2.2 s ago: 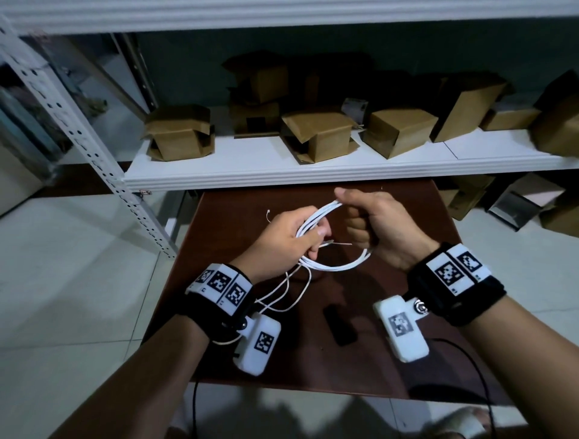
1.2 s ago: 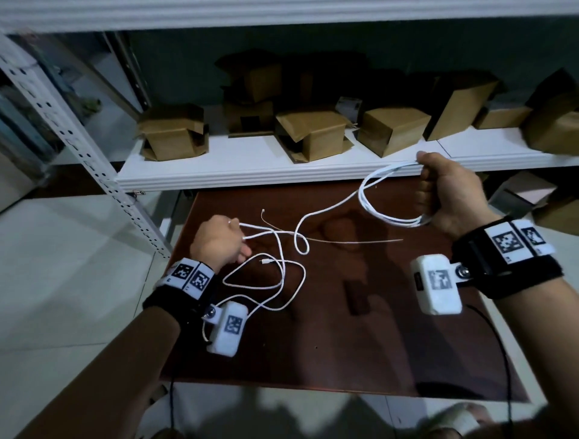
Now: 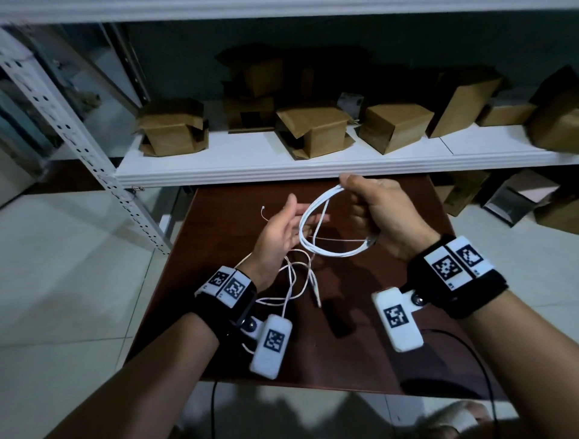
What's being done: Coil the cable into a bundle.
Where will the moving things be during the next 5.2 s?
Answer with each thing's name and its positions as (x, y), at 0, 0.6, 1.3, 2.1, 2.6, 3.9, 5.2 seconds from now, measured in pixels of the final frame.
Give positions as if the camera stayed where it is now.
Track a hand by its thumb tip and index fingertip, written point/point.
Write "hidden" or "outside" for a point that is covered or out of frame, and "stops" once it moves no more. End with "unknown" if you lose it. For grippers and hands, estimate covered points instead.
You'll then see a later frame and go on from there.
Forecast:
white cable: (312, 246) (316, 251) (310, 259) (308, 265) (307, 249) (308, 227) (320, 310)
left hand: (294, 203)/(316, 214) (295, 197)/(303, 212) (297, 200)/(287, 216) (301, 195)/(300, 220) (288, 196)/(288, 219) (315, 231)/(312, 205) (313, 283)/(317, 264)
right hand: (343, 176)/(365, 195) (349, 176)/(370, 203) (331, 193)/(337, 209) (318, 192)/(345, 211) (329, 183)/(360, 198) (358, 173)/(381, 200) (292, 262)/(325, 282)

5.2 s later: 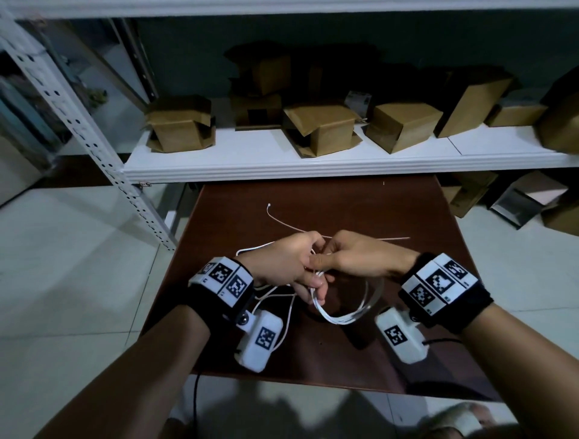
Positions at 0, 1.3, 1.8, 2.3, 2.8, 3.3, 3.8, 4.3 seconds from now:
white cable: (326, 308) (315, 266) (319, 284) (317, 274) (319, 260) (314, 260) (326, 246) (349, 229)
left hand: (319, 281)/(323, 262) (322, 227)/(318, 244) (321, 232)/(325, 246) (321, 217)/(316, 236) (307, 197)/(310, 230) (309, 219)/(318, 236) (315, 223)/(323, 235) (267, 281)/(276, 280)
right hand: (299, 259)/(332, 279) (332, 192)/(353, 219) (317, 217)/(330, 245) (327, 202)/(343, 223) (343, 192)/(363, 209) (347, 189)/(366, 207) (362, 173)/(381, 193) (389, 162)/(409, 182)

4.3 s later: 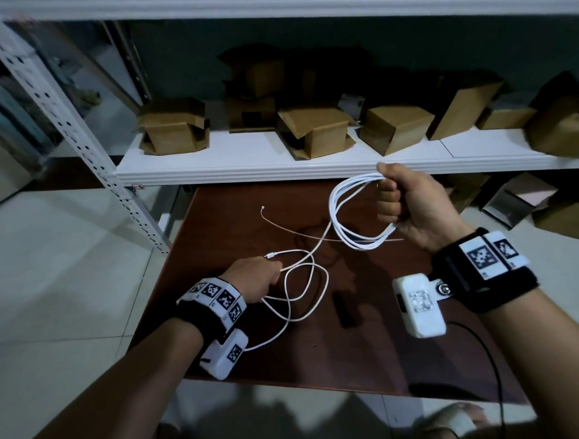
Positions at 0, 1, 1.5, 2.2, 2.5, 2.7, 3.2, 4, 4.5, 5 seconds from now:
white cable: (342, 231) (316, 238) (306, 265) (307, 266) (305, 292) (304, 291) (305, 262) (304, 279) (305, 275) (307, 258)
left hand: (261, 283)/(270, 283) (266, 219)/(275, 219) (321, 213)/(319, 234) (300, 199)/(288, 223) (325, 230)/(308, 253) (324, 227)/(310, 254) (296, 194)/(300, 222) (320, 221)/(301, 245) (324, 211)/(303, 235) (302, 192)/(289, 219)
right hand: (381, 165)/(400, 185) (349, 181)/(368, 199) (322, 197)/(341, 218) (330, 194)/(329, 225) (317, 257)/(331, 266) (316, 255)/(328, 257) (337, 201)/(364, 211) (315, 242)/(321, 246) (317, 239)/(325, 244) (326, 215)/(358, 215)

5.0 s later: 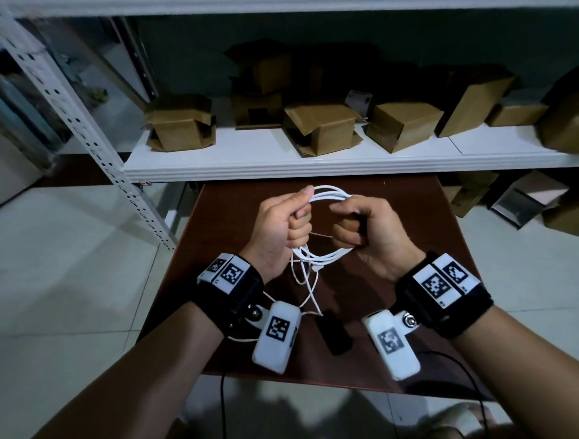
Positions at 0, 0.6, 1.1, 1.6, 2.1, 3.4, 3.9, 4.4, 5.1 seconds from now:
white cable: (314, 255) (310, 250) (309, 252) (310, 271) (312, 258) (324, 243) (359, 195) (381, 188) (343, 223)
left hand: (310, 189)/(296, 215) (301, 193)/(299, 214) (301, 194)/(302, 212) (321, 211)/(306, 232) (313, 201)/(300, 222) (328, 260)/(328, 243) (247, 253)/(254, 249) (217, 269)/(215, 261) (287, 313)/(299, 227)
right hand: (334, 211)/(366, 212) (337, 210)/(365, 211) (336, 208)/(365, 211) (320, 240)/(324, 245) (327, 219)/(358, 216) (353, 200)/(382, 202) (407, 161)/(442, 169) (437, 155)/(473, 164) (381, 182)/(414, 183)

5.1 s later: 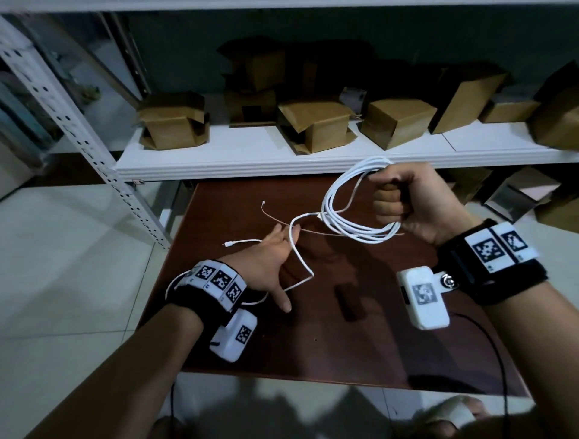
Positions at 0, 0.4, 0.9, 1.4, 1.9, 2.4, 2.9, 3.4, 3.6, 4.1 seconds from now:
white cable: (337, 220) (324, 237) (320, 243) (321, 231) (311, 264) (309, 285) (309, 290) (313, 290) (310, 290) (312, 263)
left hand: (282, 310)/(294, 224) (284, 260)/(266, 183) (326, 218)/(321, 229) (287, 173)/(297, 195) (315, 199)/(305, 216) (287, 180)/(314, 199) (284, 179)/(311, 210) (274, 176)/(309, 210) (274, 175)/(310, 211) (319, 195)/(335, 227)
right hand: (375, 179)/(407, 180) (353, 196)/(385, 190) (342, 202)/(372, 197) (338, 191)/(371, 193) (327, 221)/(344, 225) (309, 220)/(325, 246) (309, 241)/(324, 259) (304, 239)/(311, 244) (308, 241)/(314, 244) (330, 207)/(333, 211)

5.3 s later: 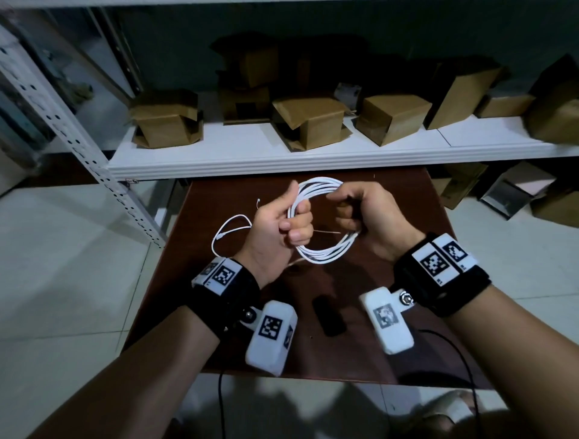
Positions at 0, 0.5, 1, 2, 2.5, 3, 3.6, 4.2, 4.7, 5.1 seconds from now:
white cable: (312, 244) (314, 253) (317, 263) (310, 271) (312, 251) (310, 261) (310, 254) (315, 260) (315, 254) (313, 244)
left hand: (295, 184)/(298, 213) (300, 188)/(295, 212) (315, 198)/(303, 218) (327, 217)/(310, 243) (307, 191)/(299, 218) (318, 199)/(299, 224) (302, 185)/(298, 214) (319, 200)/(304, 224) (321, 199)/(306, 225) (306, 190)/(314, 214)
right hand: (330, 204)/(351, 200) (323, 220)/(341, 234) (319, 218)/(317, 228) (322, 240)/(328, 248) (331, 211)/(357, 203) (323, 227)/(327, 225) (323, 213)/(347, 204) (321, 226)/(323, 231) (326, 222)/(327, 223) (337, 204)/(365, 197)

